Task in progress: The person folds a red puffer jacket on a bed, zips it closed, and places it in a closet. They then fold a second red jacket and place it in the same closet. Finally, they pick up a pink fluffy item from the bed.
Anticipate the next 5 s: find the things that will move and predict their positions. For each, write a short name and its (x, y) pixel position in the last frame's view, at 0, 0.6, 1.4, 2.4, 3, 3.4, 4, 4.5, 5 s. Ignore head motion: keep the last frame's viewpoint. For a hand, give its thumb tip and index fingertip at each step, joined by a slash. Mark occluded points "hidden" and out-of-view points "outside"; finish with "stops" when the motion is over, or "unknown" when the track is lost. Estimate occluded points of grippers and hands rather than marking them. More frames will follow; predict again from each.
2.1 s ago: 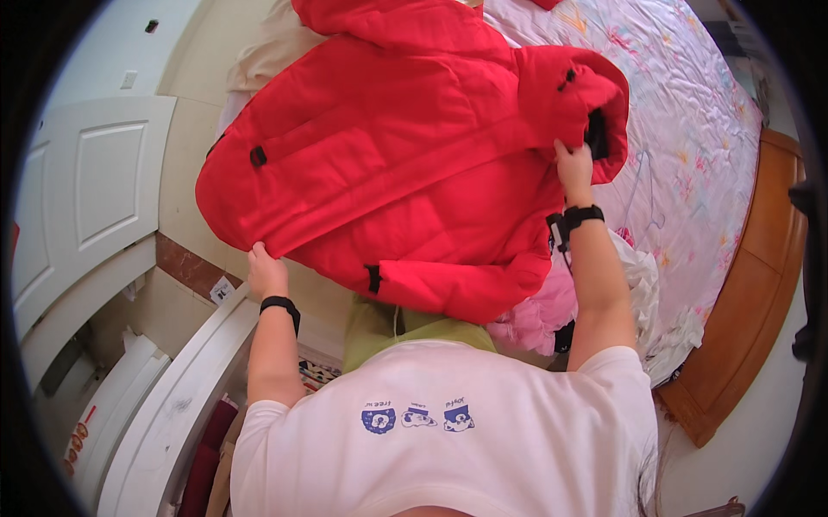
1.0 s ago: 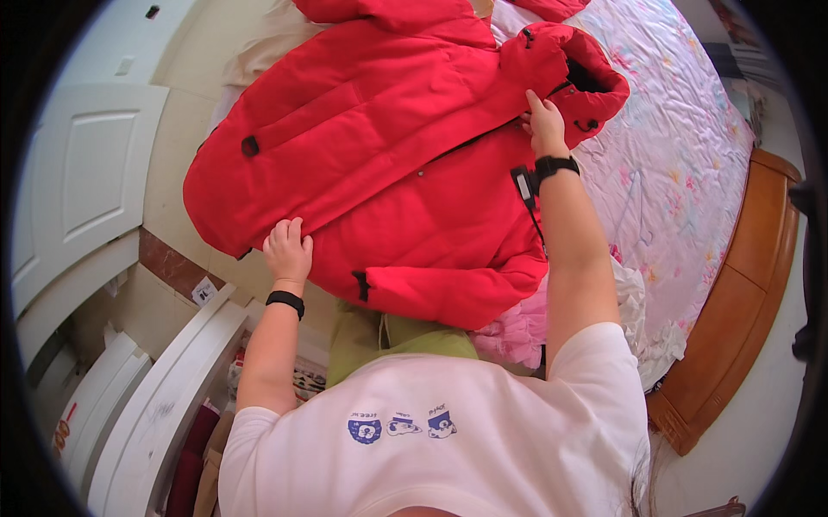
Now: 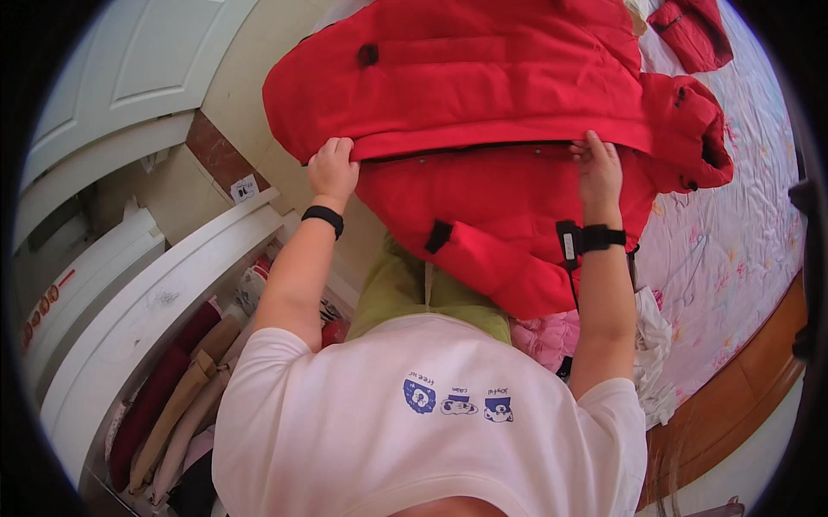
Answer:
red hooded puffer jacket: (485, 129) (478, 135) (472, 137) (492, 117) (480, 112) (484, 105) stops
left hand: (352, 159)/(349, 146) (353, 212)/(347, 204) (347, 218)/(346, 210) (325, 235)/(323, 227) (337, 216)/(336, 206) (274, 193)/(276, 186) (240, 139)/(246, 131) (252, 60)/(259, 53) outside
right hand: (591, 135)/(587, 137) (547, 166)/(547, 169) (556, 337)/(559, 322) (535, 237)/(560, 208) (544, 233)/(549, 228) (458, 224)/(464, 222) (397, 208)/(406, 205) (420, 112)/(426, 110) (360, 223)/(363, 226)

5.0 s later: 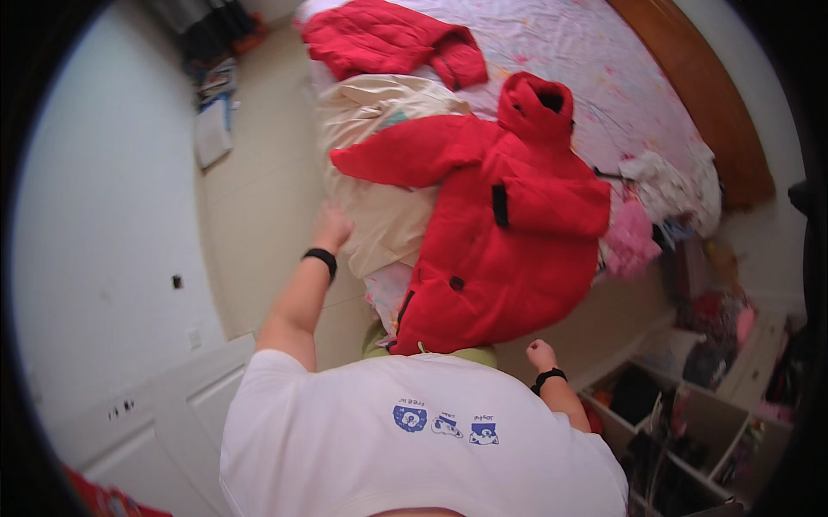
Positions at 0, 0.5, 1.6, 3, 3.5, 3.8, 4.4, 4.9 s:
red hooded puffer jacket: (498, 226) (505, 235) (508, 250) (503, 228) (503, 228) (504, 221) (490, 224) (494, 227)
left hand: (345, 218)/(337, 198) (357, 174)/(355, 148) (520, 284)/(535, 271) (449, 347)/(457, 320) (502, 295)/(515, 268) (537, 248)/(549, 221) (538, 246)/(533, 217) (536, 236)/(528, 213)
right hand: (528, 348)/(529, 348) (466, 386)/(466, 384) (456, 392)/(456, 390) (533, 413)/(533, 410) (559, 358)/(559, 353) (599, 253)/(597, 251) (554, 101)/(566, 100) (579, 199)/(583, 189)

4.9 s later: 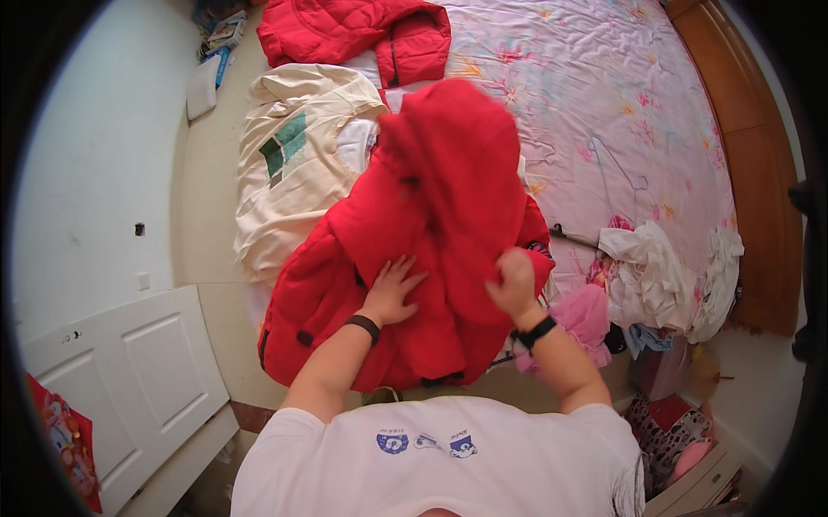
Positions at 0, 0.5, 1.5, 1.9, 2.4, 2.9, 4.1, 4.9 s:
red hooded puffer jacket: (408, 258) (412, 258) (411, 271) (404, 274) (419, 274) (423, 270) (415, 264) (408, 275)
left hand: (418, 298)/(420, 267) (416, 178)/(393, 163) (404, 272)/(413, 261) (406, 305)/(417, 302) (425, 230)/(450, 231) (451, 180)/(474, 188) (467, 282)/(468, 276) (373, 270)/(364, 241)
right hand: (490, 273)/(499, 261) (471, 328)/(474, 322) (505, 308)/(495, 283) (485, 316)/(469, 310) (569, 284)/(549, 271) (575, 292)/(573, 271) (572, 240)/(563, 228) (435, 329)/(419, 316)

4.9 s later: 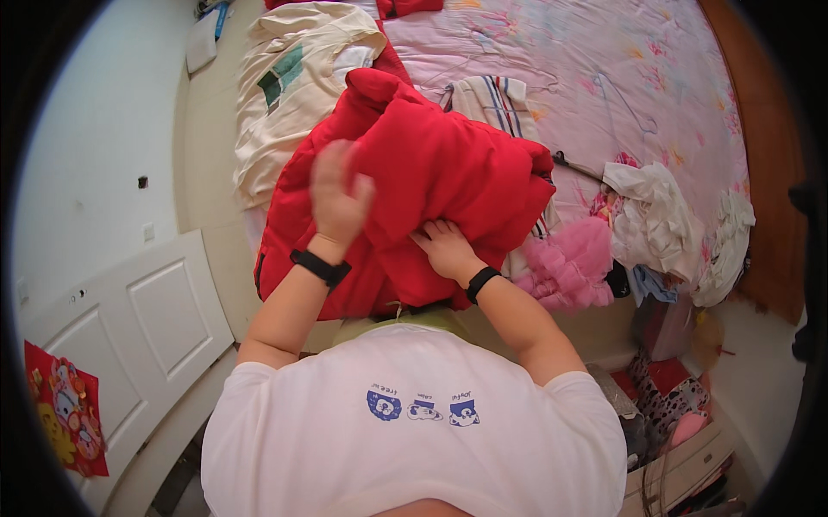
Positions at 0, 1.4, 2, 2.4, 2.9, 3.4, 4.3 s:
red hooded puffer jacket: (408, 200) (374, 168) (330, 233) (321, 239) (336, 230) (345, 233) (346, 227)
left hand: (362, 179)/(352, 149) (375, 125)/(376, 95) (245, 271)/(258, 256) (266, 259)/(242, 245) (318, 284)/(308, 244) (317, 275)/(314, 243) (299, 180)/(290, 154)

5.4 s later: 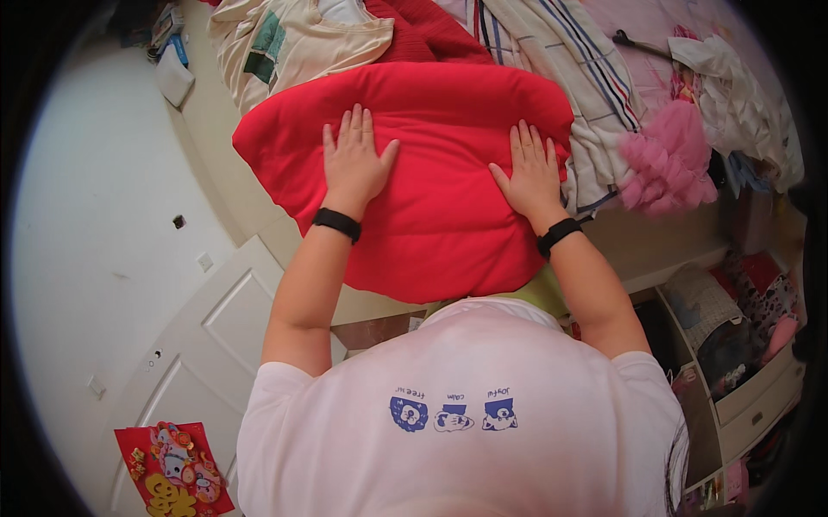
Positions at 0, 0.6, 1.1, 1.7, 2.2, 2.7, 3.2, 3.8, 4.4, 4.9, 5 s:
red hooded puffer jacket: (420, 178) (413, 177) (426, 175) (432, 176) (416, 167) (425, 164) (418, 167) (416, 178) (294, 173) (327, 68) (365, 92)
left hand: (402, 142)/(371, 109) (268, 131)/(240, 122) (349, 159)/(332, 131) (357, 160)/(341, 133) (491, 134)/(507, 111) (368, 140)/(366, 106) (291, 201)/(266, 208) (328, 220)/(330, 207) (173, 299)/(150, 275) (390, 268)/(385, 260) (418, 264)/(413, 247)
right hand: (495, 164)/(517, 127) (494, 160)/(513, 122) (555, 92)/(574, 80) (558, 97)/(573, 83) (517, 152)/(522, 116) (457, 128)/(449, 88) (569, 163)/(583, 145) (547, 198)/(545, 194) (513, 151)/(502, 121) (533, 129)/(532, 117) (568, 186)/(569, 183)

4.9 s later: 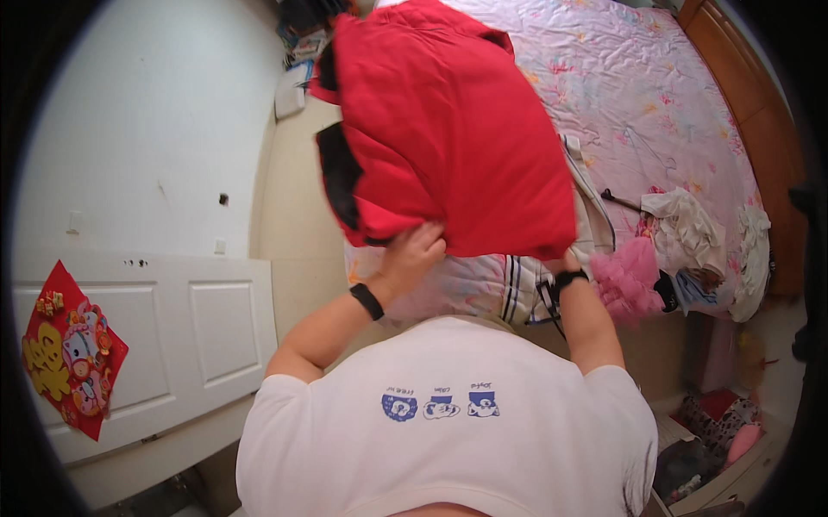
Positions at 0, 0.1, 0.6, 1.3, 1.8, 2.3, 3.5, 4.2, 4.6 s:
red hooded puffer jacket: (446, 145) (457, 168) (468, 174) (445, 173) (452, 174) (441, 180) (493, 225) (496, 231) (493, 238)
left hand: (431, 258)/(433, 248) (434, 289)/(436, 275) (433, 205)/(401, 187) (358, 133)/(357, 138) (394, 115)/(389, 116) (370, 152)/(360, 161) (440, 208)/(458, 191) (473, 167)/(488, 149) (471, 167)/(483, 149)
right hand: (533, 238)/(534, 234) (546, 297)/(548, 297) (539, 260)/(555, 250) (530, 290)/(544, 281) (517, 267)/(519, 269) (483, 274)/(490, 278) (424, 219)/(441, 197) (468, 174)/(484, 153) (607, 319)/(626, 319)

